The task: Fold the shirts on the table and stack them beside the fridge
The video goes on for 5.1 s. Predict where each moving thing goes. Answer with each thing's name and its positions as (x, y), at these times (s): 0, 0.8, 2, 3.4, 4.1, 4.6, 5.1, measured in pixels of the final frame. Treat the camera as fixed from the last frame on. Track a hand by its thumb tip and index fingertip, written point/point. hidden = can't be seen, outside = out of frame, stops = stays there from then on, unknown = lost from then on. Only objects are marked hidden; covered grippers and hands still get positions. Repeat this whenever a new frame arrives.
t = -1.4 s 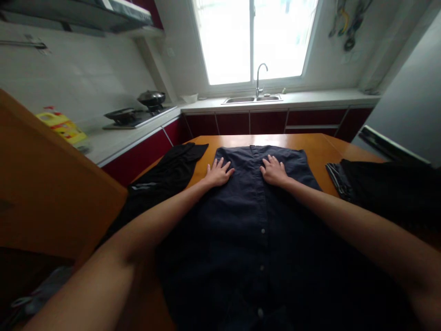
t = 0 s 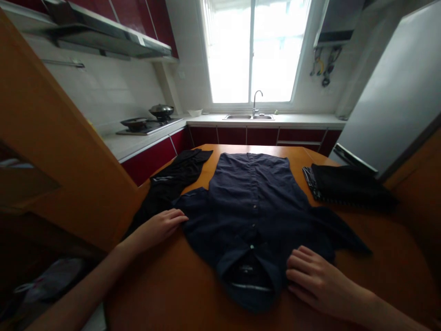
navy button-up shirt: (254, 200) (254, 207) (257, 220) (254, 235) (252, 238) (253, 232) (255, 230)
left hand: (178, 223)/(190, 223) (169, 218)/(182, 210) (223, 308)/(243, 304) (247, 163)/(248, 163) (253, 164)/(252, 164) (254, 159)/(254, 159) (257, 161)/(258, 158)
right hand: (291, 280)/(292, 285) (313, 281)/(302, 284) (301, 320)/(292, 327) (289, 172)/(289, 167) (288, 174)/(288, 171) (286, 171)/(289, 167) unknown

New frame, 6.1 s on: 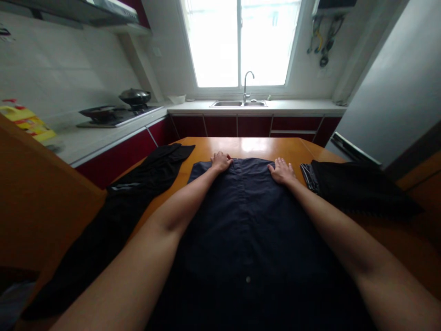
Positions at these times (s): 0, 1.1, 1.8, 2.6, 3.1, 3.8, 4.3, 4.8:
right hand: (269, 165)/(277, 160) (269, 165)/(276, 160) (240, 180)/(240, 168) (244, 166)/(244, 160) (241, 165)/(241, 159) (269, 161)/(273, 155) (233, 178)/(233, 168) (235, 178)/(233, 168)

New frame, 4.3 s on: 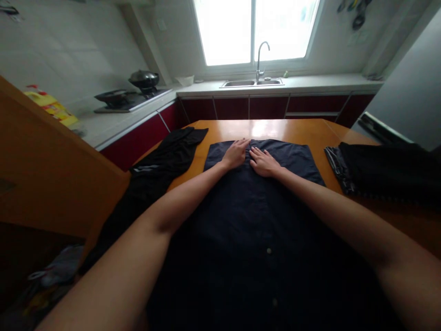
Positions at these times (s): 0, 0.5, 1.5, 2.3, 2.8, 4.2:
navy button-up shirt: (265, 226) (264, 227) (264, 230) (265, 239) stops
left hand: (245, 151)/(251, 143) (227, 150)/(224, 142) (236, 205)/(231, 185) (248, 227)/(247, 203) unknown
right hand: (248, 162)/(247, 152) (249, 162)/(247, 152) (250, 162)/(248, 151) (257, 237)/(255, 211) (258, 237)/(255, 211) (262, 236)/(253, 212)

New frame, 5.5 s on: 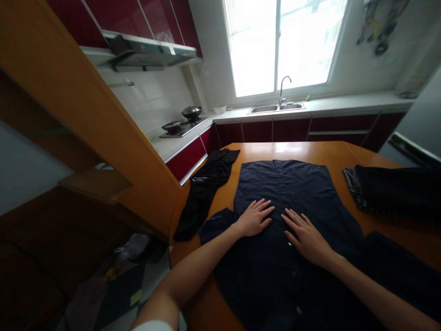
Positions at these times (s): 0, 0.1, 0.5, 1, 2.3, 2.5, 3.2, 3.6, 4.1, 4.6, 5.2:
left hand: (272, 221)/(276, 208) (272, 221)/(276, 207) (270, 215)/(263, 199) (214, 215)/(213, 210) (257, 206)/(259, 200) (245, 210)/(245, 208) (235, 211)/(230, 217) (235, 220)/(230, 220) (246, 236)/(251, 223) (257, 284)/(260, 250) (246, 236)/(247, 217)

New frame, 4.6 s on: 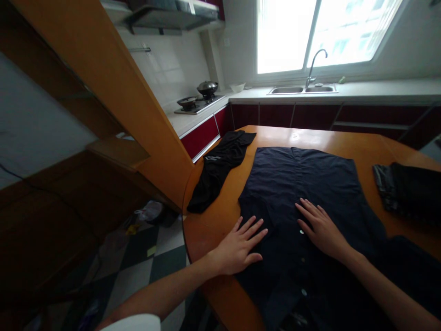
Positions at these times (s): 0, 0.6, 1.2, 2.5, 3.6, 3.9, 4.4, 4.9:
navy button-up shirt: (300, 222) (300, 222) (299, 218) (299, 218) (293, 215) (295, 215) (306, 218) (297, 216)
left hand: (264, 262)/(270, 232) (256, 217)/(258, 201) (278, 205)/(279, 190) (293, 234)/(303, 212) (293, 231)/(304, 213) stops
right hand: (299, 220)/(294, 205) (298, 221)/(294, 204) (299, 218)/(293, 202) (298, 217)/(296, 198) outside outside (397, 242)/(383, 226) (378, 231)/(381, 235)

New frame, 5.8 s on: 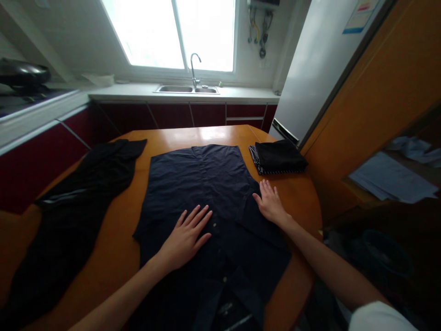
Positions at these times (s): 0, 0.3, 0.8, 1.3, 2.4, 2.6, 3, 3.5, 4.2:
right hand: (251, 193)/(257, 181) (241, 191)/(245, 179) (244, 196)/(246, 181) (243, 205)/(243, 189) outside/(237, 300) (262, 313)/(244, 308) (248, 272)/(242, 273) (249, 261)/(242, 251) (244, 297)/(229, 267)

